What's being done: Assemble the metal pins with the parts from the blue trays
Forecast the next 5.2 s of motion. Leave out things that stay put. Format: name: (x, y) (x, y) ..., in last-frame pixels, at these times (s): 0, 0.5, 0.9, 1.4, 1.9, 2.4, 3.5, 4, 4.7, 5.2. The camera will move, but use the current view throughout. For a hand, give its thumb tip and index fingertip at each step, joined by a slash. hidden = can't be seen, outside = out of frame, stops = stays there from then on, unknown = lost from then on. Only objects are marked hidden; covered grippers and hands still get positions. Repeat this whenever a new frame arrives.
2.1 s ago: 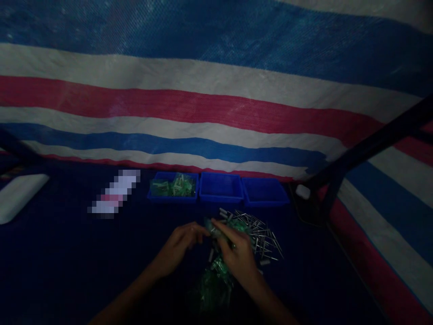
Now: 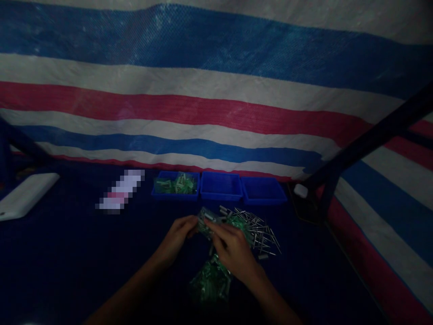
small green plastic parts packet: (206, 222) (219, 221) (202, 226) (211, 229) (211, 226) (199, 236) (210, 224) (215, 232) (181, 186) hidden
green plastic parts packet: (216, 266) (216, 266) (216, 266) (216, 266) (216, 266) (216, 266) (216, 266) (216, 266) (220, 267) (204, 243)
left hand: (197, 215)/(198, 231) (204, 233)/(215, 221) (194, 215)/(200, 230) (200, 234)/(206, 238) (205, 233)/(207, 241) (192, 212)/(198, 234) (200, 219)/(201, 232) (199, 234)/(209, 234) (221, 287)/(232, 256) (197, 228)/(211, 225)
right hand: (214, 234)/(202, 221) (221, 221)/(214, 232) (210, 234)/(203, 222) (216, 225)/(212, 241) (219, 230)/(216, 237) (210, 244)/(204, 244) (218, 232)/(205, 230) (220, 220)/(219, 238) (195, 203)/(194, 185) (240, 213)/(237, 204)

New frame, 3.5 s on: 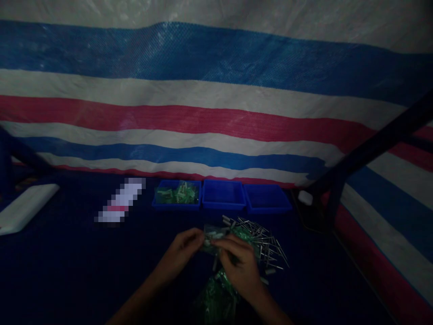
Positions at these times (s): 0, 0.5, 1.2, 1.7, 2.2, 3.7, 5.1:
small green plastic parts packet: (213, 237) (218, 247) (183, 196) hidden hidden hidden hidden
green plastic parts packet: (227, 286) (227, 286) (226, 297) (211, 263) (229, 244) (216, 260) (219, 258)
left hand: (203, 232)/(204, 246) (202, 248)/(213, 248) (227, 308)/(237, 272) (200, 241)/(214, 238) (208, 238)/(224, 243) (205, 240)/(209, 254) (210, 248)/(218, 244)
right hand: (222, 246)/(209, 245) (224, 233)/(223, 252) (198, 215)/(196, 195) (245, 224)/(241, 214) (230, 234)/(226, 225) (234, 253)/(219, 246) (229, 245)/(225, 252)

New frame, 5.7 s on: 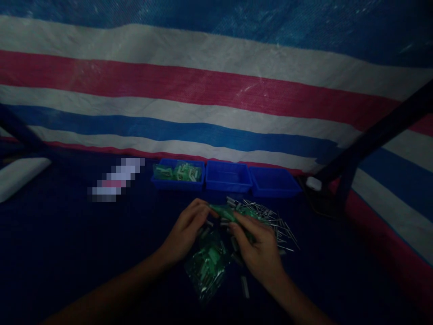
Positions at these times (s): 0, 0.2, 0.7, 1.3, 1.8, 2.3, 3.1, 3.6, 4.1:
green plastic parts packet: (225, 214) (218, 224) (229, 218) (223, 222) (230, 221) (214, 226) (225, 214) (219, 223) (176, 165)
left hand: (208, 208)/(216, 219) (211, 208)/(214, 220) (212, 224)/(220, 225) (208, 210)/(213, 224) (213, 229)/(221, 229) (207, 210)/(213, 224) (214, 233)/(222, 229) (216, 211)/(212, 222) (172, 168)/(171, 161)
right hand: (232, 224)/(223, 214) (237, 227)/(222, 216) (236, 216)/(232, 226) (238, 230)/(228, 226) (238, 220)/(232, 232) (233, 240)/(213, 220) (234, 228)/(225, 230) (236, 227)/(222, 209) (225, 229)/(219, 214)

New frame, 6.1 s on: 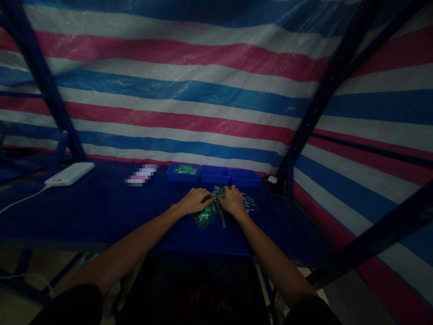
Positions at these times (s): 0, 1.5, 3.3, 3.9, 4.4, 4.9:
small green plastic parts packet: (221, 192) (210, 184) (208, 176) (206, 177) (207, 174) (209, 175)
left hand: (212, 201)/(213, 198) (211, 188)/(214, 189) (205, 179)/(206, 178) (196, 167)/(203, 178) (204, 176)/(207, 175) (207, 176)/(209, 180)
right hand: (219, 196)/(222, 189) (212, 176)/(208, 175) (214, 173)/(209, 181) (214, 179)/(212, 174) stops

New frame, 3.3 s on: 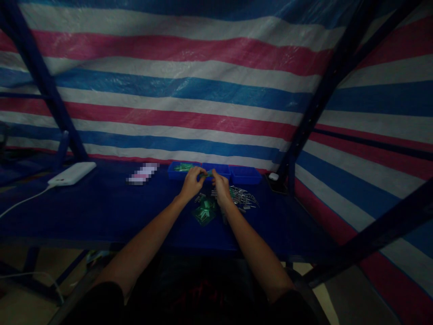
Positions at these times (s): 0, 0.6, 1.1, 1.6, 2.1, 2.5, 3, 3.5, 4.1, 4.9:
left hand: (205, 176)/(207, 175) (196, 165)/(204, 176) (205, 174)/(207, 173) (208, 173)/(210, 177) (207, 177)/(208, 176) (210, 178)/(211, 175) (198, 165)/(204, 173) (208, 177)/(206, 171) (204, 171)/(205, 176) (208, 180)/(212, 179)
right hand: (214, 170)/(210, 178) (215, 176)/(212, 172) (214, 173)/(210, 174) (214, 175)/(210, 173) (215, 174)/(209, 178) (215, 173)/(210, 178) (210, 183)/(204, 172) (208, 173)/(207, 181) (216, 180)/(208, 172) (215, 174)/(211, 172)

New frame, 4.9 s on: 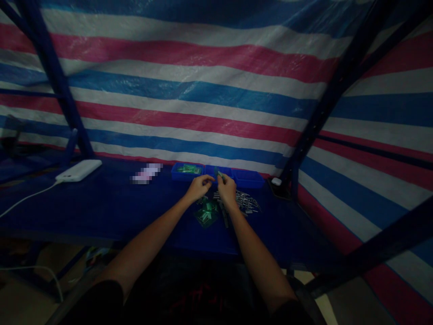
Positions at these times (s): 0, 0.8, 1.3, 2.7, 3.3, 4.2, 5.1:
small green plastic parts packet: (219, 175) (212, 178) (208, 176) (219, 175) (204, 174) (206, 173) (191, 169)
left hand: (212, 182)/(215, 181) (207, 181)/(213, 179) (206, 173)/(209, 181) (216, 187)/(220, 181) (204, 172)/(206, 177) (202, 172)/(202, 173) (188, 168)/(191, 167)
right hand: (218, 176)/(215, 174) (217, 175)/(213, 183) (213, 182)/(209, 181) (222, 175)/(218, 180) (209, 181)/(207, 177) (213, 183)/(210, 171) (206, 187)/(208, 181)

